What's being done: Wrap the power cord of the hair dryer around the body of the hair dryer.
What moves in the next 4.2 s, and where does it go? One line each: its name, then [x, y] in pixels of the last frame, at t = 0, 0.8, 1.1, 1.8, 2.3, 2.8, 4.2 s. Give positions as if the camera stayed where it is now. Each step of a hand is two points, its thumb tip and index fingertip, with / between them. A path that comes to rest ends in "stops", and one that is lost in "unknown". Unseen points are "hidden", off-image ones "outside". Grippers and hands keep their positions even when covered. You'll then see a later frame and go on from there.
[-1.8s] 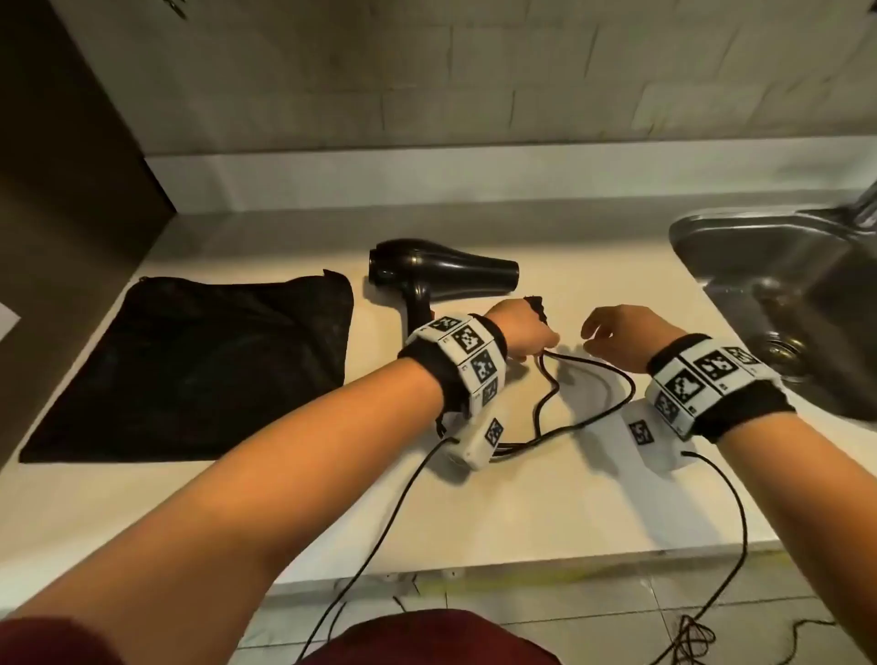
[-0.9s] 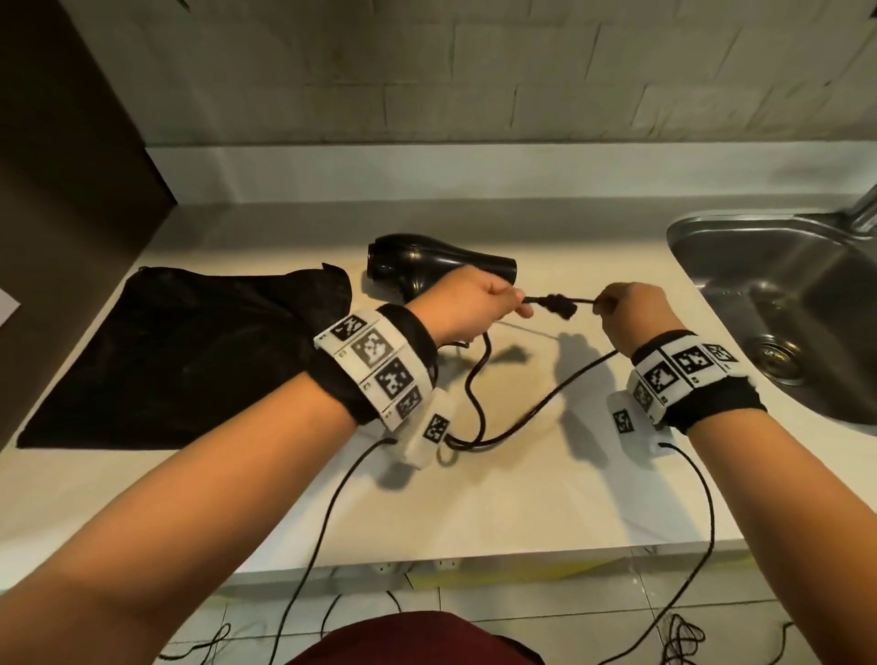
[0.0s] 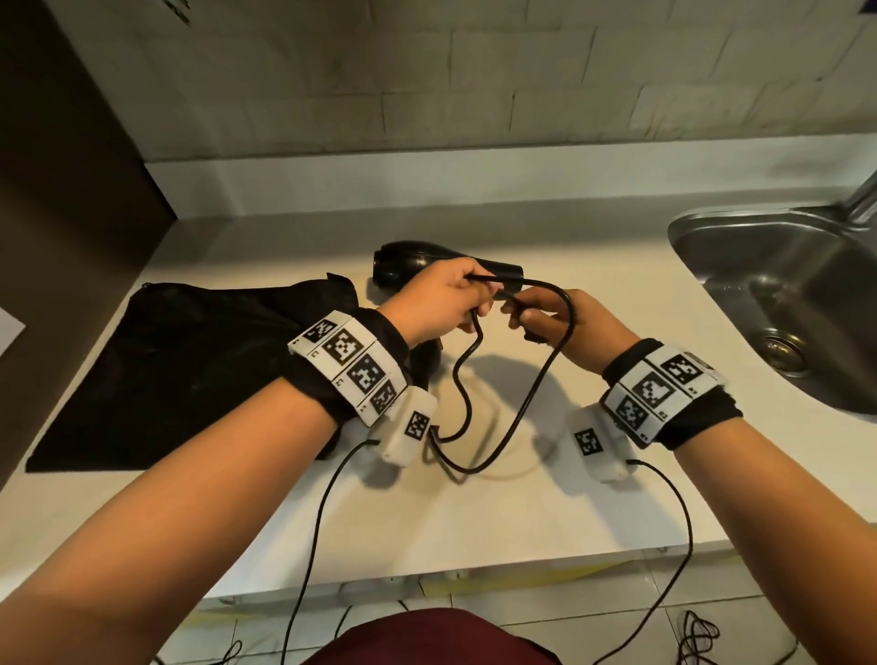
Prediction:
black power cord with plug: [534, 381] [513, 376] [505, 378] [500, 383] [484, 373] [486, 362] [514, 359]
left hand: [489, 287]/[500, 289] [471, 293]/[472, 260] [474, 384]/[484, 369] [498, 349]/[499, 363] [424, 325]/[439, 347] [467, 346]/[479, 351] [452, 350]/[461, 374]
right hand: [517, 310]/[500, 310] [604, 335]/[591, 330] [590, 335]/[574, 331] [497, 361]/[491, 335] [533, 383]/[536, 385] [493, 345]/[499, 338] [552, 325]/[560, 329]

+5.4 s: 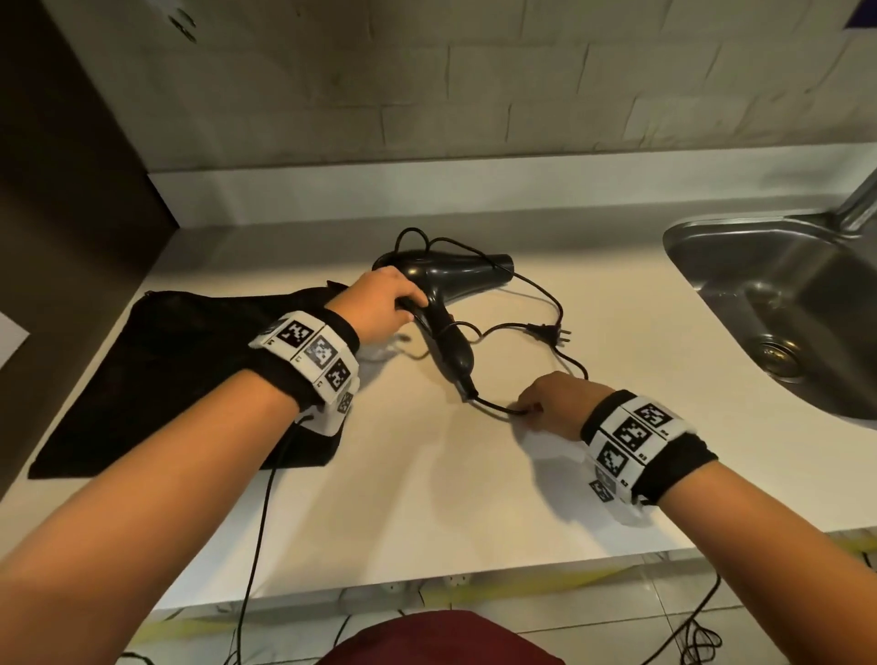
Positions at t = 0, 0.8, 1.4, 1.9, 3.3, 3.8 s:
black hair dryer: [438, 278] [445, 311] [442, 327] [427, 304] [427, 317] [415, 319]
black power cord with plug: [548, 333] [497, 222] [484, 193] [454, 252] [459, 236] [487, 231]
left hand: [414, 313]/[430, 301] [462, 218]/[469, 245] [448, 153]/[482, 164] [440, 146]/[445, 129] [462, 145]/[452, 200] [415, 132]/[413, 183]
right hand: [517, 414]/[515, 412] [523, 246]/[500, 235] [503, 269]/[485, 191] [467, 285]/[458, 282] [472, 175]/[459, 201] [510, 324]/[464, 326]

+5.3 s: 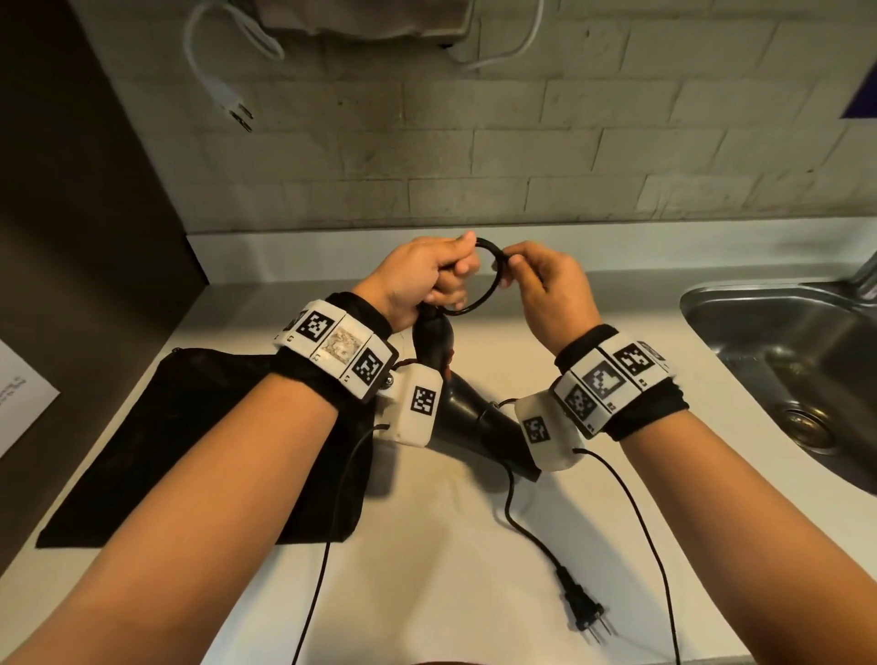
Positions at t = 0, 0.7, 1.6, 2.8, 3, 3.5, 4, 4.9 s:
black hair dryer: [456, 404] [457, 402] [459, 390] [452, 401] [451, 387] [449, 396] [448, 401] [445, 387]
black power cord with plug: [493, 281] [500, 261] [484, 269] [480, 278] [486, 277] [483, 282] [481, 277] [459, 272]
left hand: [473, 234]/[463, 271] [437, 224]/[479, 231] [471, 211]/[510, 272] [458, 216]/[461, 259] [458, 219]/[472, 255] [463, 232]/[456, 266] [450, 233]/[473, 254] [428, 228]/[475, 237]
right hand: [513, 253]/[492, 263] [562, 303]/[554, 304] [494, 235]/[482, 234] [491, 253]/[481, 280] [498, 239]/[489, 260] [495, 253]/[486, 261] [491, 298]/[489, 303] [467, 349]/[470, 303]

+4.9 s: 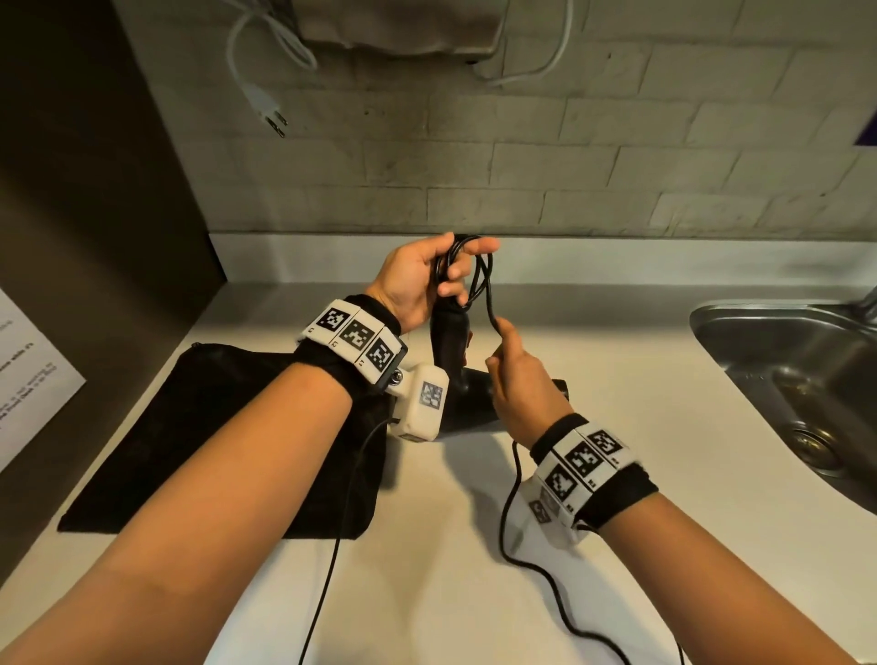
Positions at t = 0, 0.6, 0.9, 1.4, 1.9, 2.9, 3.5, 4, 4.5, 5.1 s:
black power cord with plug: [481, 280] [475, 279] [500, 281] [500, 280] [497, 275] [498, 283] [495, 282] [494, 283] [498, 285] [505, 272]
left hand: [453, 237]/[498, 247] [476, 233]/[501, 238] [505, 211]/[528, 290] [492, 216]/[481, 286] [483, 224]/[475, 280] [492, 235]/[476, 279] [472, 243]/[482, 276] [475, 230]/[470, 273] [475, 245]/[482, 277] [468, 230]/[477, 264]
right hand: [486, 355]/[489, 310] [475, 350]/[487, 359] [504, 292]/[502, 293] [538, 260]/[538, 266] [506, 272]/[499, 217] [495, 257]/[480, 234] [510, 260]/[485, 274] [505, 263]/[486, 278] [500, 261]/[497, 274] [492, 468]/[521, 483]

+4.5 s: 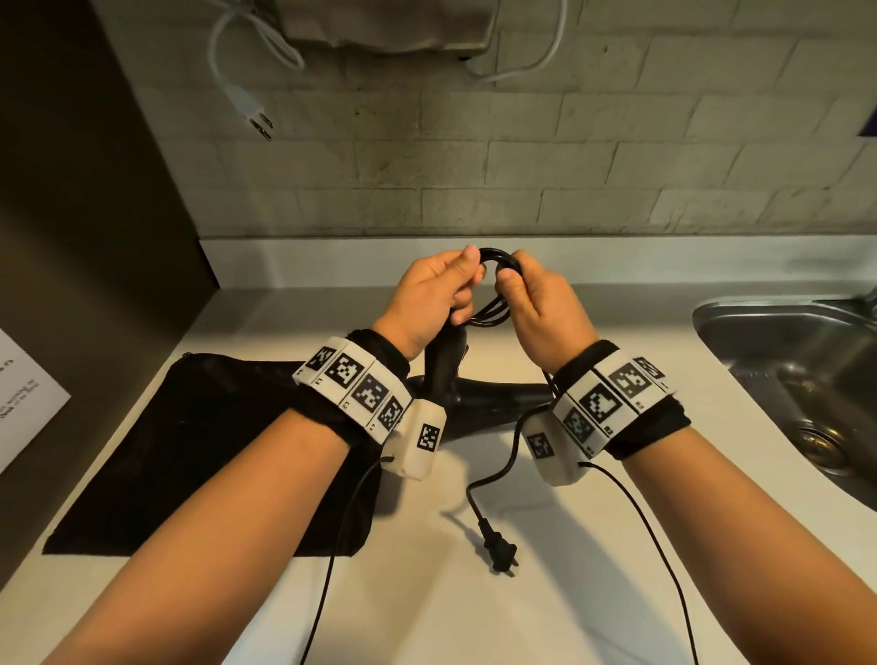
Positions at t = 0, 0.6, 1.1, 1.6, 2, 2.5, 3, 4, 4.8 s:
black power cord with plug: [495, 291] [501, 277] [491, 273] [511, 277] [504, 271] [506, 265] [506, 268] [488, 268] [480, 266]
left hand: [469, 249]/[477, 283] [462, 234]/[472, 269] [446, 232]/[458, 270] [467, 243]/[485, 272] [475, 241]/[495, 250] [473, 243]/[492, 262] [477, 245]/[490, 267] [452, 233]/[456, 259] [445, 232]/[465, 237]
right hand: [496, 266]/[493, 280] [492, 481]/[523, 495] [488, 484]/[485, 492] [509, 282]/[514, 266] [491, 300]/[486, 290] [493, 266]/[490, 239] [493, 271]/[473, 241] [485, 304]/[467, 303] [487, 324]/[455, 285]

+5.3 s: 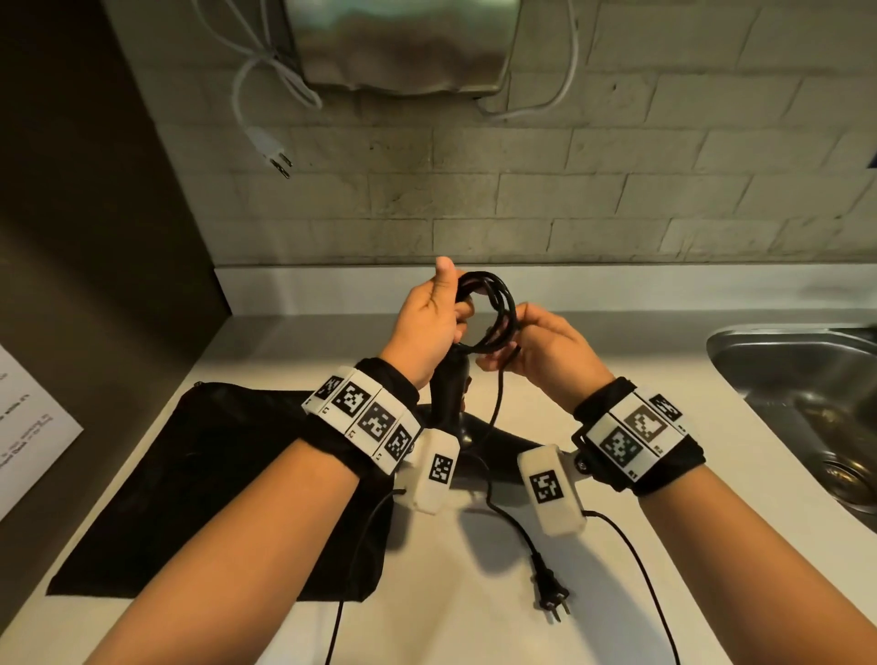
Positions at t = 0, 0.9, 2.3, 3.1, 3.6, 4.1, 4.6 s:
black power cord with plug: [496, 315] [520, 338] [489, 313] [489, 315] [499, 312] [503, 308] [501, 296]
left hand: [444, 254]/[483, 284] [507, 281]/[507, 338] [468, 262]/[478, 280] [460, 261]/[475, 282] [462, 263]/[480, 287] [451, 259]/[480, 291] [462, 259]/[492, 285]
right hand: [508, 342]/[499, 332] [535, 221]/[535, 244] [564, 408]/[548, 392] [518, 506]/[514, 503] [521, 440]/[519, 436] [516, 330]/[521, 324] [497, 320]/[482, 322]

